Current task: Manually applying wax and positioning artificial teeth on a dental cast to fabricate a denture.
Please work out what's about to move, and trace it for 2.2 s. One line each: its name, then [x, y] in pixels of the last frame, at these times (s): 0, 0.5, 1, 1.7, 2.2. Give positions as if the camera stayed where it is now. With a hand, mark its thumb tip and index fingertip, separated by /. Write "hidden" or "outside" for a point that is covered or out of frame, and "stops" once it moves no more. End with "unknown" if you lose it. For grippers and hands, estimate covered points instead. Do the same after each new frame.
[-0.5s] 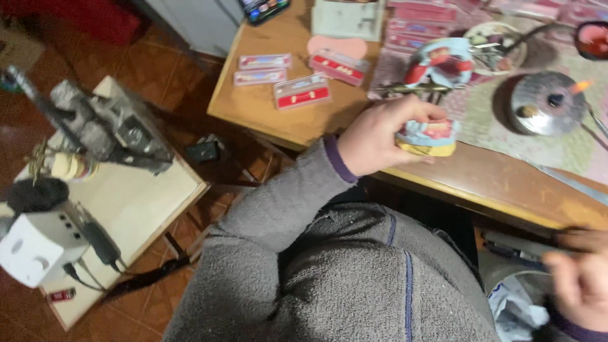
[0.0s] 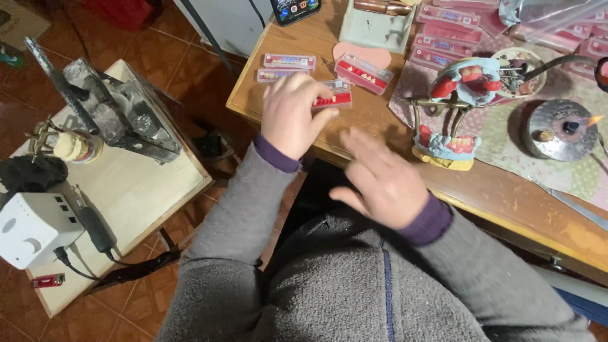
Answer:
left hand: [338, 110]/[329, 94] [338, 108]/[330, 94] [332, 107]/[329, 95] [332, 108]/[325, 100] [279, 201]/[273, 195]
right hand: [334, 196]/[361, 174] [323, 168]/[350, 137] [322, 169]/[348, 137] [320, 165]/[343, 135] [295, 193]/[291, 199]

